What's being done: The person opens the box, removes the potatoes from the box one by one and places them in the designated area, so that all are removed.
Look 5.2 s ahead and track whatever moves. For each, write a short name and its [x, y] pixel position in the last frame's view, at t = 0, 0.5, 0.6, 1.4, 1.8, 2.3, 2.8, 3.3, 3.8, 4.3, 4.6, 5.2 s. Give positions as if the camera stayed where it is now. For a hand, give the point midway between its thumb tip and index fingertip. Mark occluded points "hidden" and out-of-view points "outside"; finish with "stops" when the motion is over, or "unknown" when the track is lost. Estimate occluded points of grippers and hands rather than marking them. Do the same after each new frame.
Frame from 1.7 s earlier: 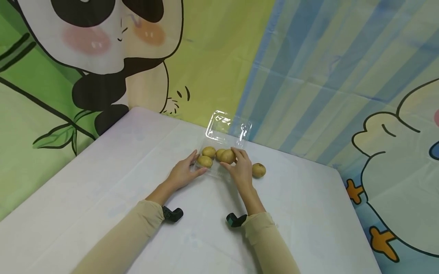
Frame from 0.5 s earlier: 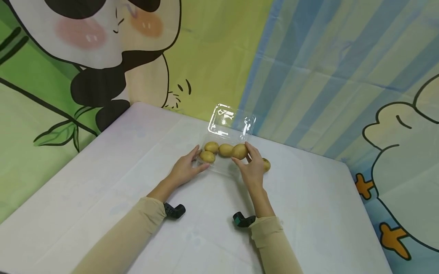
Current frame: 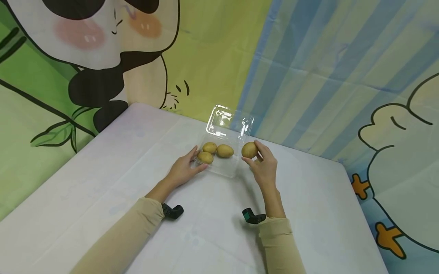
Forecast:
round yellow potato: [249, 150] [268, 152] [271, 152] [285, 158] [285, 160] [283, 163] [283, 164] [283, 166] [280, 167] [277, 169] stops
right hand: [247, 150] [267, 152] [270, 152] [285, 158] [284, 161] [283, 163] [283, 164] [282, 166] [280, 168] [277, 169] stops

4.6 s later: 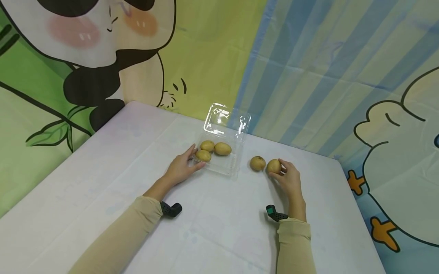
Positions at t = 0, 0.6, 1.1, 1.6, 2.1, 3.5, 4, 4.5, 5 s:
right hand: [274, 167] [274, 168] [273, 167] [273, 166] [278, 161] [222, 153] [221, 149] [214, 154] [214, 156]

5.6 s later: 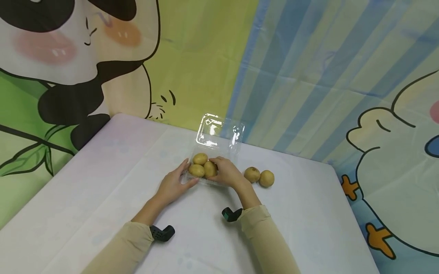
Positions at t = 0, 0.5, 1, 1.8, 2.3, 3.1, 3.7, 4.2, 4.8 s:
long oval yellow potato: [211, 169] [211, 169] [215, 167] [236, 164] [260, 165] [282, 172] [285, 175] [284, 178] [281, 181]
right hand: [206, 170] [207, 170] [211, 168] [234, 164] [258, 166] [280, 172] [283, 176] [282, 178] [280, 182]

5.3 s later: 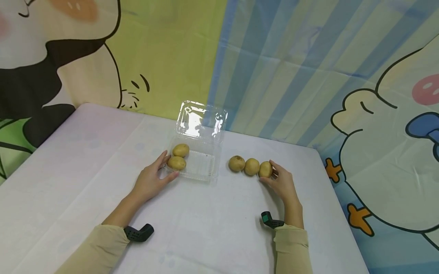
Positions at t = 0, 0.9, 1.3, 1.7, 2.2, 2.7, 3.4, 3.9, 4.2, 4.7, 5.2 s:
right hand: [263, 170] [265, 170] [271, 167] [259, 157] [215, 148] [186, 151] [182, 150] [180, 150] stops

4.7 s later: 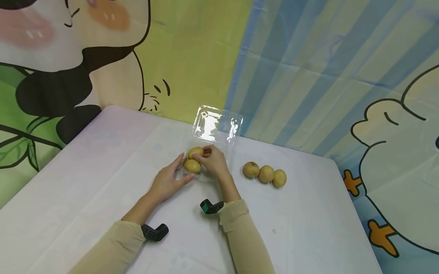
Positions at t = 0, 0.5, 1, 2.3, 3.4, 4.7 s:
small oval yellow potato: [196, 154] [195, 154] [196, 153] [198, 156] [201, 154] [220, 154]
right hand: [195, 152] [195, 152] [197, 150] [197, 152] [196, 149] [216, 151]

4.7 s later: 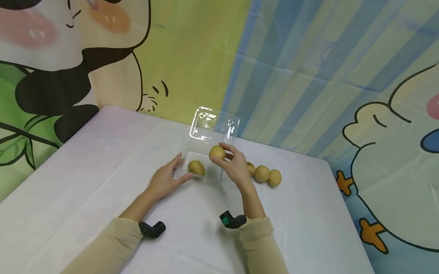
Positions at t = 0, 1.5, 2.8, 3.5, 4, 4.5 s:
small oval yellow potato: [217, 154] [265, 162] [294, 173] [289, 182] stops
right hand: [213, 150] [263, 159] [293, 170] [289, 178] stops

